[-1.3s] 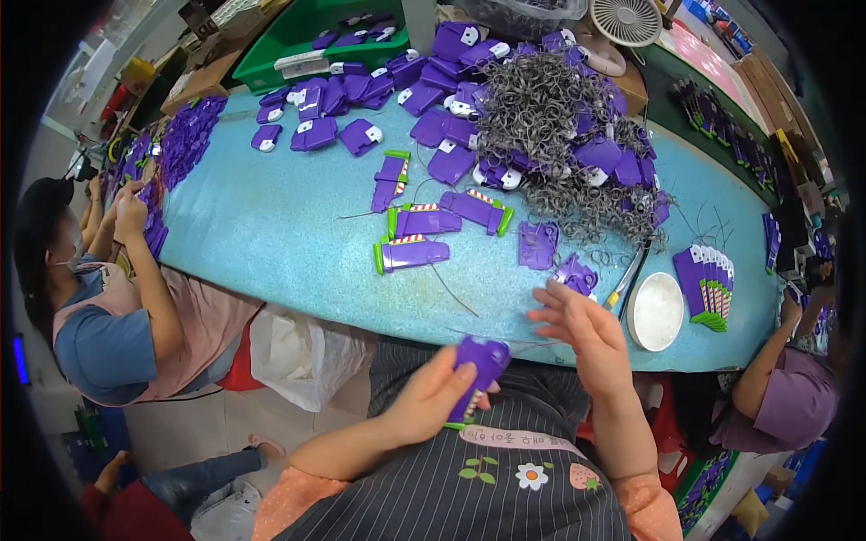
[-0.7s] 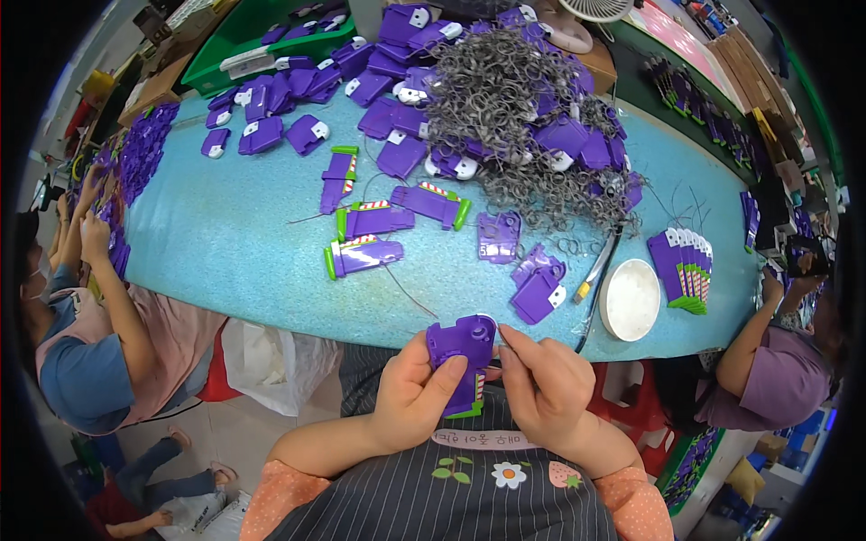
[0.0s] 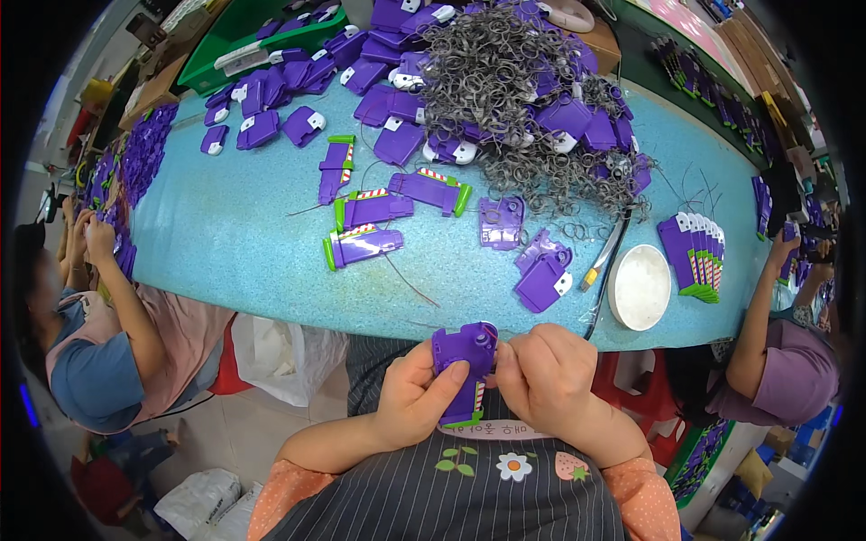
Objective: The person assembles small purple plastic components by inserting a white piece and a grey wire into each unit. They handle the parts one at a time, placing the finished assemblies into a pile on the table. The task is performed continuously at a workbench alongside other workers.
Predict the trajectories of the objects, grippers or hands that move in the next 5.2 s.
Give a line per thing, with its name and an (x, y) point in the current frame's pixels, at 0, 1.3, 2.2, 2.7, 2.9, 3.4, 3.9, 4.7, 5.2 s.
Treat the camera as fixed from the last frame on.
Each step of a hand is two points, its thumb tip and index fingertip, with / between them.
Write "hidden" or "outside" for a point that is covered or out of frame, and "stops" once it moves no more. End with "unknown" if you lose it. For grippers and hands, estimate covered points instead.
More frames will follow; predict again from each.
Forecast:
purple toy wing assembly with green tip and wire: (464, 372) (465, 353) (463, 370) (462, 356) (479, 365) (441, 350) (469, 364) (461, 345) (476, 339)
left hand: (461, 367)/(479, 338) (465, 367)/(472, 340) (462, 368)/(480, 345) (464, 370)/(467, 342) (469, 380)/(478, 351) (444, 349)/(447, 317) (465, 366)/(487, 345) (467, 353)/(462, 324) (470, 351)/(471, 323)
right hand: (502, 346)/(518, 357) (495, 342)/(506, 341) (496, 341)/(508, 335) (493, 341)/(505, 341) (494, 349)/(506, 345) (480, 347)/(487, 313) (501, 295)/(486, 311) (488, 341)/(471, 314) (492, 338)/(484, 310)

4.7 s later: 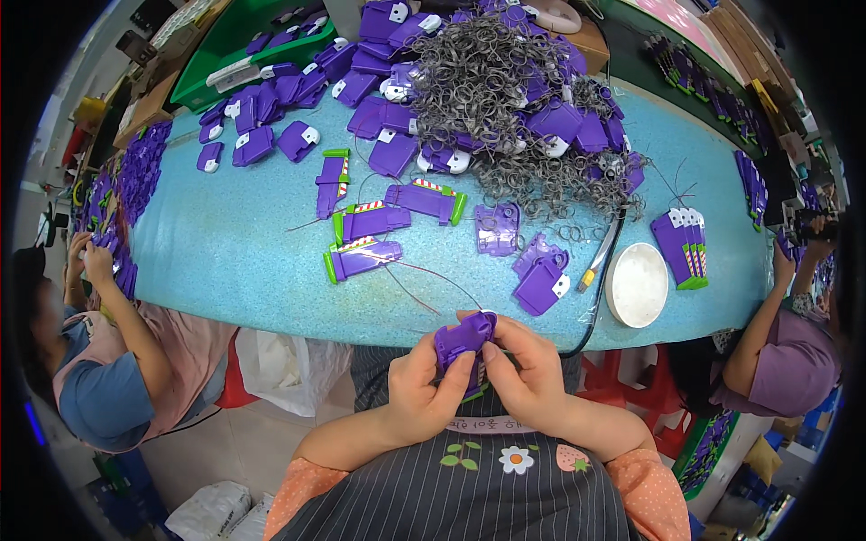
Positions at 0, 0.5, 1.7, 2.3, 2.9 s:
purple toy wing assembly with green tip and wire: (464, 352) (478, 345) (469, 338) (507, 375) (511, 368)
grey wire coil spring: hidden hidden hidden (641, 295) (546, 351)
left hand: (470, 358)/(464, 331) (473, 357)/(473, 329) (469, 336)/(480, 304) (504, 373)/(518, 342) (510, 378)/(527, 339)
right hand: (490, 346)/(472, 321) (494, 343)/(485, 316) (510, 360)/(510, 346) (656, 309)/(661, 309) (567, 356)/(561, 356)

